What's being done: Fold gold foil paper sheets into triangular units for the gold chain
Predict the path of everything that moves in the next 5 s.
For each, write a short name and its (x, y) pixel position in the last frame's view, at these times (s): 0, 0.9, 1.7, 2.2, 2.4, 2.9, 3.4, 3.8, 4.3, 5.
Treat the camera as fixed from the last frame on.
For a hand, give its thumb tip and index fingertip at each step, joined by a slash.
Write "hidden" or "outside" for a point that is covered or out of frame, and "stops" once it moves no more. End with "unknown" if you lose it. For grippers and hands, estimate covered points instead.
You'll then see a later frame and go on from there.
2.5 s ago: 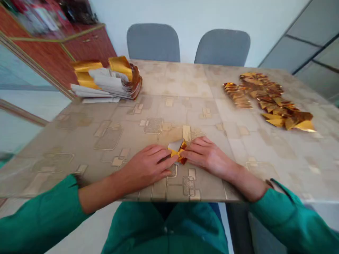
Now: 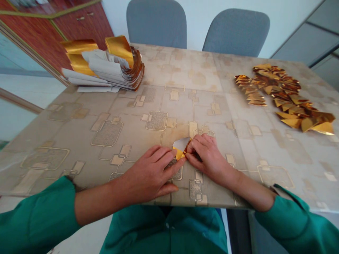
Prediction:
small folded gold foil paper: (182, 148) (183, 148) (184, 147) (185, 148) (185, 147) (184, 147) (182, 144) (182, 143) (182, 142) (180, 139)
left hand: (177, 187)/(183, 161) (178, 185)/(185, 162) (178, 186)/(184, 160) (181, 174)/(184, 161) (183, 169)/(184, 161) (178, 160)/(182, 157) (176, 157)/(181, 153) (178, 153)/(178, 150) (177, 151)/(176, 152) (172, 141)/(175, 138)
right hand: (186, 152)/(190, 156) (199, 164)/(190, 161) (197, 167)/(187, 156) (202, 164)/(190, 159) (196, 154)/(186, 151) (194, 158)/(187, 155) (194, 153)/(184, 148) (189, 149)/(187, 149) (190, 148)/(187, 147) (185, 138)/(185, 137)

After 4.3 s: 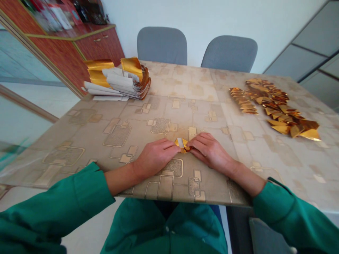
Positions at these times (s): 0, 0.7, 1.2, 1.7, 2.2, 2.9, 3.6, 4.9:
left hand: (178, 152)/(177, 153) (174, 143)/(176, 141) (177, 146)/(182, 144) (177, 144)/(181, 144) (176, 146)/(180, 143) (175, 146)/(177, 144) (169, 152)/(175, 150) (167, 153)/(172, 153)
right hand: (189, 149)/(187, 149) (185, 141)/(185, 140) (184, 141)/(185, 141) (186, 141)/(184, 140) (190, 146)/(187, 141) (186, 152)/(184, 151) (182, 150)/(178, 144) (175, 141)/(184, 144)

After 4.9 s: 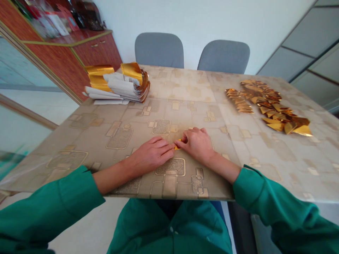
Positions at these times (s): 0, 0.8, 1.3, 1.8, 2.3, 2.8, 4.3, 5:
small folded gold foil paper: (179, 144) (183, 144) (185, 145) (182, 145) (182, 144) (184, 136) stops
left hand: (169, 153)/(174, 153) (179, 146)/(177, 148) (175, 148)/(182, 148) (163, 152)/(176, 153) (178, 147)/(180, 145) (183, 143)/(185, 135) (186, 135)/(181, 137) (187, 140)/(183, 136)
right hand: (176, 141)/(185, 144) (187, 143)/(189, 146) (191, 148)/(192, 149) (192, 153)/(189, 152) (184, 149)/(186, 148) (189, 139)/(186, 140) (183, 143)/(187, 141) (189, 140)/(185, 133)

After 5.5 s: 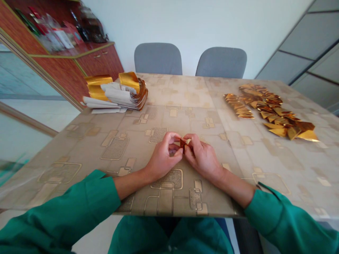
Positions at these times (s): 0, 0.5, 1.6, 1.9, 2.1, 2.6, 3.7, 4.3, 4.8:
small folded gold foil paper: (183, 143) (183, 144) (182, 144) (181, 147) (181, 144) (182, 145) (188, 136) (242, 123) (248, 119)
left hand: (183, 151)/(181, 140) (181, 149)/(179, 144) (181, 150)/(178, 145) (181, 152)/(179, 147) (180, 150)/(177, 145) (181, 149)/(178, 145) (177, 148)/(178, 136) (177, 147)/(181, 141) (178, 147)/(182, 142)
right hand: (187, 146)/(184, 140) (189, 147)/(186, 141) (188, 149)/(187, 145) (186, 150)/(184, 146) (188, 146)/(186, 143) (189, 147)/(186, 144) (197, 136)/(196, 136) (251, 122)/(250, 122) (256, 120)/(256, 119)

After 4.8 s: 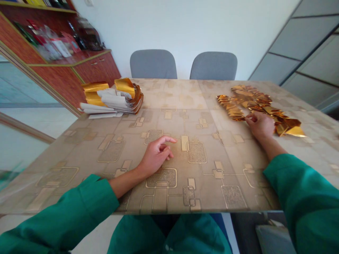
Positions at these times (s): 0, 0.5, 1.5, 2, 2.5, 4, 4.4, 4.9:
gold foil paper sheet: hidden hidden hidden (121, 85) hidden (183, 156) stops
right hand: (247, 119)/(246, 118) (245, 122)/(245, 119) (208, 127)/(204, 127) (208, 127)/(204, 127) (208, 126)/(205, 126) (187, 157)/(193, 160) (188, 154)/(192, 155) (188, 149)/(192, 152)

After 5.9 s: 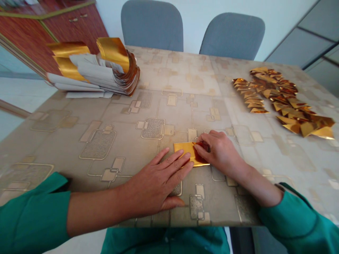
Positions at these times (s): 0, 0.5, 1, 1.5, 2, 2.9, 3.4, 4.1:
left hand: (186, 205)/(192, 166) (186, 204)/(191, 168) (185, 201)/(193, 167) (175, 201)/(188, 169) (166, 195)/(180, 171) (185, 169)/(182, 165) (184, 160)/(180, 161) (186, 155)/(185, 144)
right hand: (197, 145)/(200, 149) (198, 143)/(201, 143) (198, 171)/(195, 166) (209, 182)/(199, 167) (197, 184)/(191, 171) (194, 171)/(195, 166) (200, 158)/(197, 160) (196, 149)/(198, 153)

